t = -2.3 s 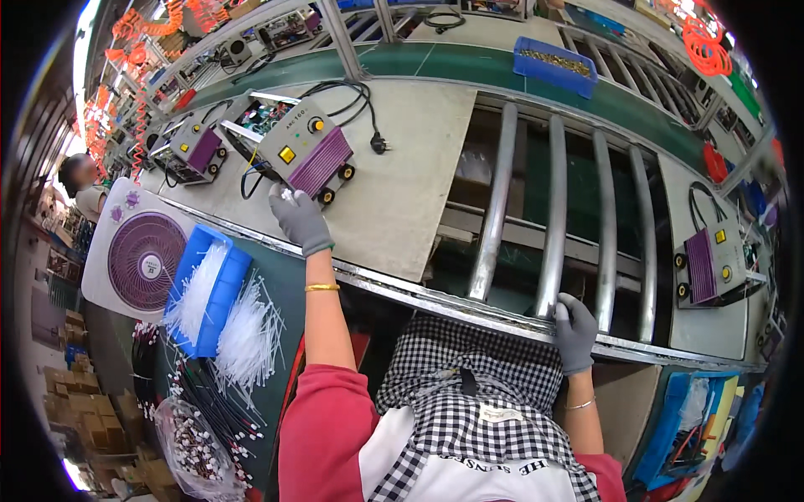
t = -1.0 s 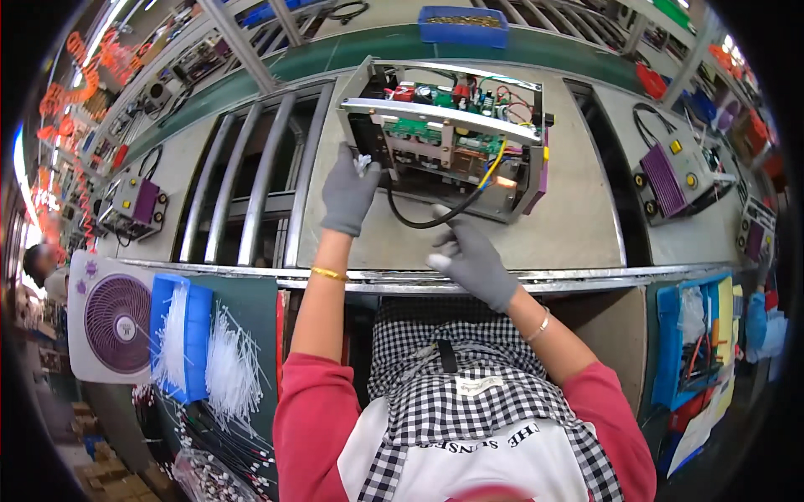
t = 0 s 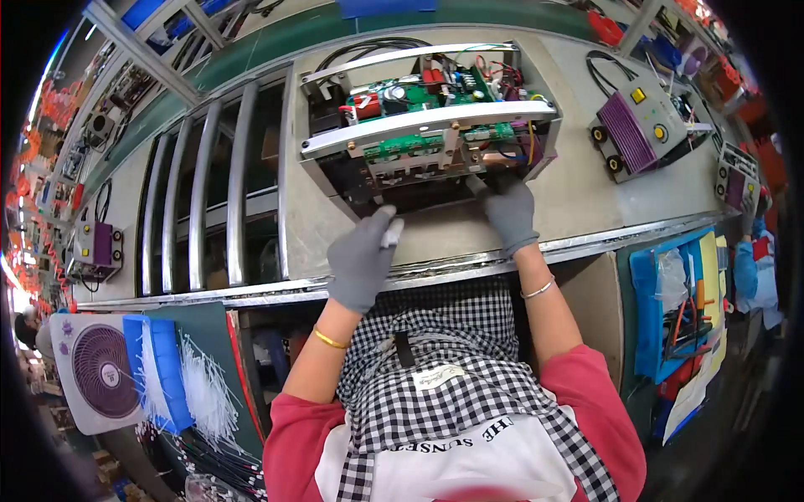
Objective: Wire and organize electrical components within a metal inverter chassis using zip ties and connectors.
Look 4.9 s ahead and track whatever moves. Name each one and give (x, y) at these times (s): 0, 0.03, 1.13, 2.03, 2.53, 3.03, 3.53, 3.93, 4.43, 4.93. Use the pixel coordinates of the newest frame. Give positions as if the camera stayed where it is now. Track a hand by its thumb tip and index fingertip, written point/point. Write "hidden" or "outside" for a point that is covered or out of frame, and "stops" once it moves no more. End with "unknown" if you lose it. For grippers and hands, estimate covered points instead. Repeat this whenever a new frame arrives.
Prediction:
bunch of white zip ties: (391, 235) (392, 229) (500, 194) (515, 195) (455, 226) (407, 263) (391, 263) (404, 276) (394, 234) (382, 211)
white zip tie: hidden hidden hidden hidden hidden hidden hidden hidden (435, 192) (404, 194)
left hand: (400, 226)/(392, 217) (399, 224)/(391, 216) (513, 160)/(517, 159) (513, 156)/(522, 159) (465, 225)/(457, 190) (420, 243)/(428, 224) (392, 238)/(405, 215) (416, 266)/(427, 269) (395, 233)/(378, 221) (397, 213)/(403, 215)
right hand: (474, 178)/(485, 175) (475, 179)/(487, 177) (523, 156)/(541, 133) (523, 147)/(541, 134) (458, 230)/(461, 207) (430, 232)/(425, 217) (424, 308)/(423, 315) (421, 250)/(418, 235) (484, 193)/(480, 180) (427, 199)/(426, 187)

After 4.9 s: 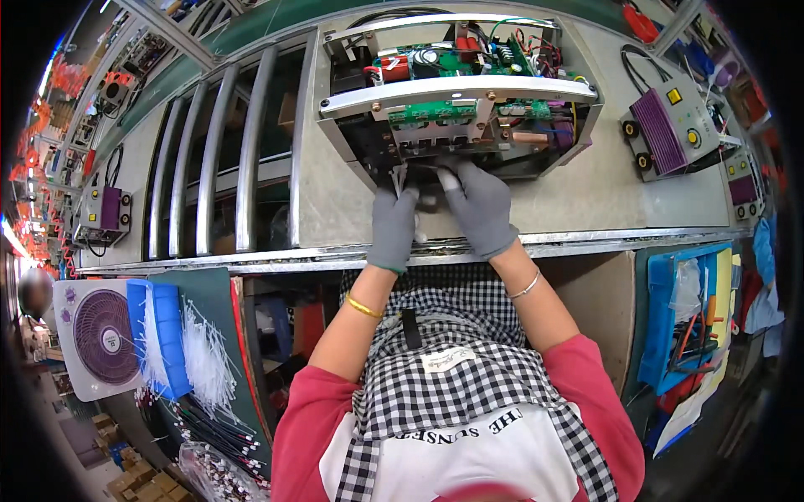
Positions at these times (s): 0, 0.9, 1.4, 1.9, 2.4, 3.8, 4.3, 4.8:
bunch of white zip ties: (400, 183) (395, 186) (392, 175) (386, 175) (387, 179) (396, 210) (390, 203) (385, 192)
white zip tie: (425, 167) (412, 182) hidden hidden hidden hidden hidden (405, 193)
left hand: (415, 187)/(421, 189) (399, 191)/(387, 198) (406, 177)/(409, 171) (397, 190)/(392, 189) (388, 189)/(378, 190) (399, 176)/(402, 195) (397, 175)/(404, 199) (399, 188)/(390, 205)
right hand: (448, 175)/(448, 162) (430, 186)/(429, 178) (454, 165)/(457, 157) (430, 169)/(429, 158) (422, 179)/(424, 170) (428, 189)/(427, 177) (419, 188)/(423, 175) (422, 206)/(419, 195)

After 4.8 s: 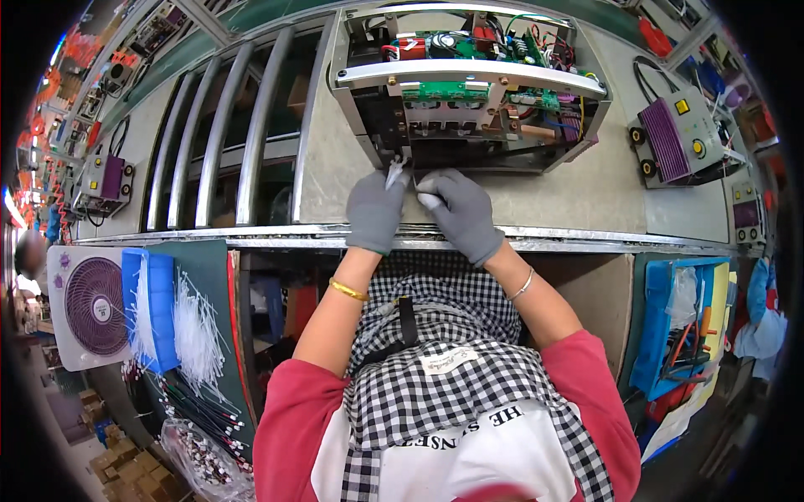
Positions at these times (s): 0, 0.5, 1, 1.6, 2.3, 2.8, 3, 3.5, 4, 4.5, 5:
bunch of white zip ties: (393, 177) (392, 173) (373, 172) (401, 167) (469, 158) outside outside outside outside outside outside
white zip tie: hidden hidden hidden hidden hidden (633, 78) (599, 13) (520, 3) outside outside (512, 13)
left hand: (408, 174)/(397, 191) (404, 170)/(376, 169) (386, 175)/(371, 170) (413, 198)/(416, 197) (480, 167)/(468, 176) outside (510, 15)/(494, 10) (522, 22)/(506, 25) (519, 18)/(508, 23) (509, 19)/(497, 20) (516, 15)/(502, 18)
right hand: (429, 194)/(428, 182) (436, 164)/(428, 170) (408, 180)/(406, 176) (418, 208)/(412, 190) (504, 161)/(499, 144) (674, 116)/(667, 104) (651, 45)/(643, 41) outside (550, 18)/(550, 6) (520, 34)/(521, 27) (527, 15)/(527, 9)

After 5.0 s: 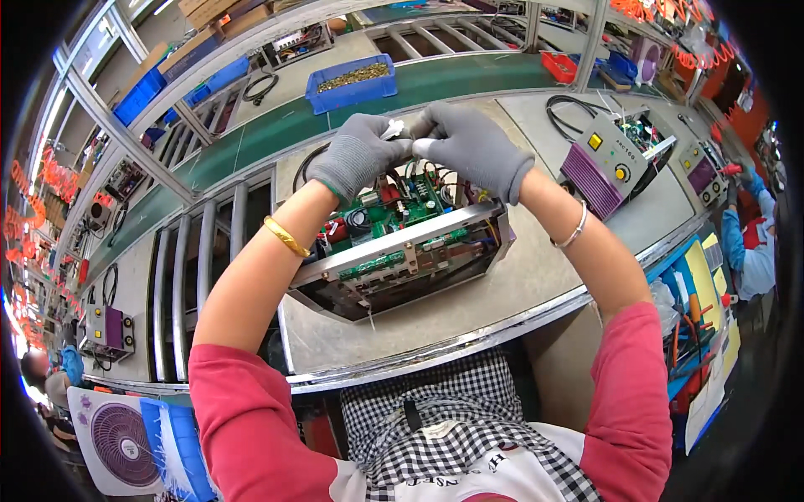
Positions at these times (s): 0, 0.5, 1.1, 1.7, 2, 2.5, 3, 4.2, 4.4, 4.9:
bunch of white zip ties: (391, 131) (390, 131) (396, 136) (388, 140) (388, 142) (384, 144) (435, 155) (450, 172) (450, 167) (450, 177)
white zip tie: (410, 146) (410, 142) (418, 151) (426, 151) (425, 158) hidden hidden hidden hidden (458, 152)
left hand: (414, 145)/(406, 149) (414, 145)/(410, 145) (421, 153)/(415, 150) (412, 166)/(414, 157) (415, 166)/(416, 151) (414, 168)/(416, 152) (455, 180)/(448, 137) (454, 185)/(435, 174) (452, 185)/(439, 176) (450, 178)/(440, 178)
right hand: (419, 148)/(420, 136) (418, 148)/(420, 129) (429, 141)/(427, 135) (426, 135)/(425, 133) (448, 169)/(447, 160) (460, 195)/(466, 183) (458, 201)/(472, 186) (467, 175)/(468, 169) (469, 177)/(472, 167) (474, 143)/(475, 147)

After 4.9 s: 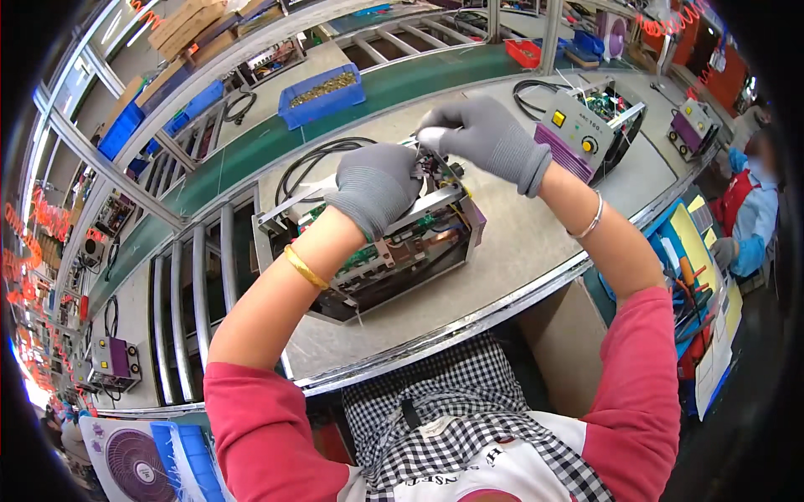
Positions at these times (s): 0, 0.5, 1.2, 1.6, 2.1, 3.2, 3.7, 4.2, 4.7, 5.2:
bunch of white zip ties: (415, 173) (411, 176) (404, 160) (406, 150) (401, 140) (393, 148) (373, 137) (338, 159) (395, 154) (396, 149)
white zip tie: (418, 148) (429, 110) (417, 136) hidden hidden (413, 149) (403, 143) (406, 145) (412, 144) (416, 141)
left hand: (414, 175)/(406, 176) (406, 185)/(413, 168) (413, 177)/(414, 151) (424, 180)/(429, 165) (419, 159)/(417, 167) (418, 155)/(413, 157) (388, 143)/(388, 129) (388, 163)/(392, 155) (405, 169)/(395, 181) (423, 164)/(413, 177)
right hand: (429, 137)/(433, 141) (453, 69)/(443, 70) (428, 119)/(419, 119) (431, 178)/(429, 175) (437, 175)/(434, 174) (427, 161)/(416, 142) (429, 147)/(426, 143) (423, 139)/(421, 138) (426, 137)/(423, 135) (431, 133)/(427, 129)

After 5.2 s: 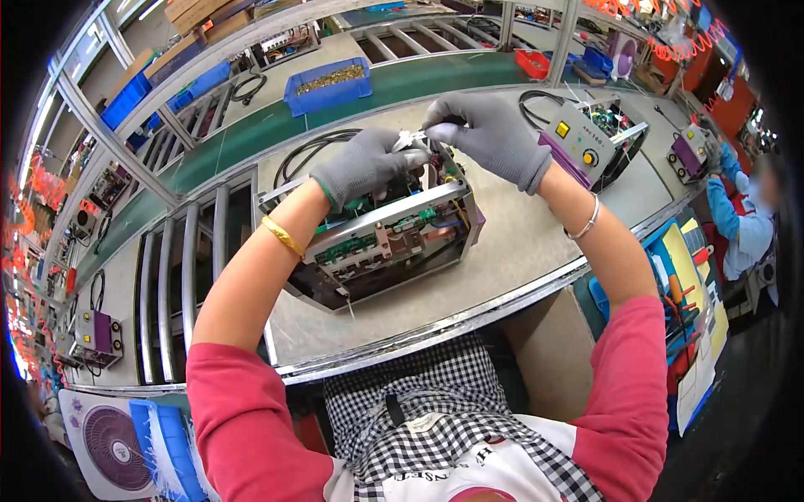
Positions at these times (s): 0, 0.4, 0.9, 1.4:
bunch of white zip ties: (403, 142) (411, 145) (382, 109) (344, 357)
left hand: (428, 158)/(417, 171) (434, 159)/(427, 158) (389, 120)/(400, 107) (358, 349)/(363, 334)
right hand: (440, 129)/(436, 125) (434, 124)/(429, 122) (485, 124)/(479, 114) (418, 329)/(415, 322)

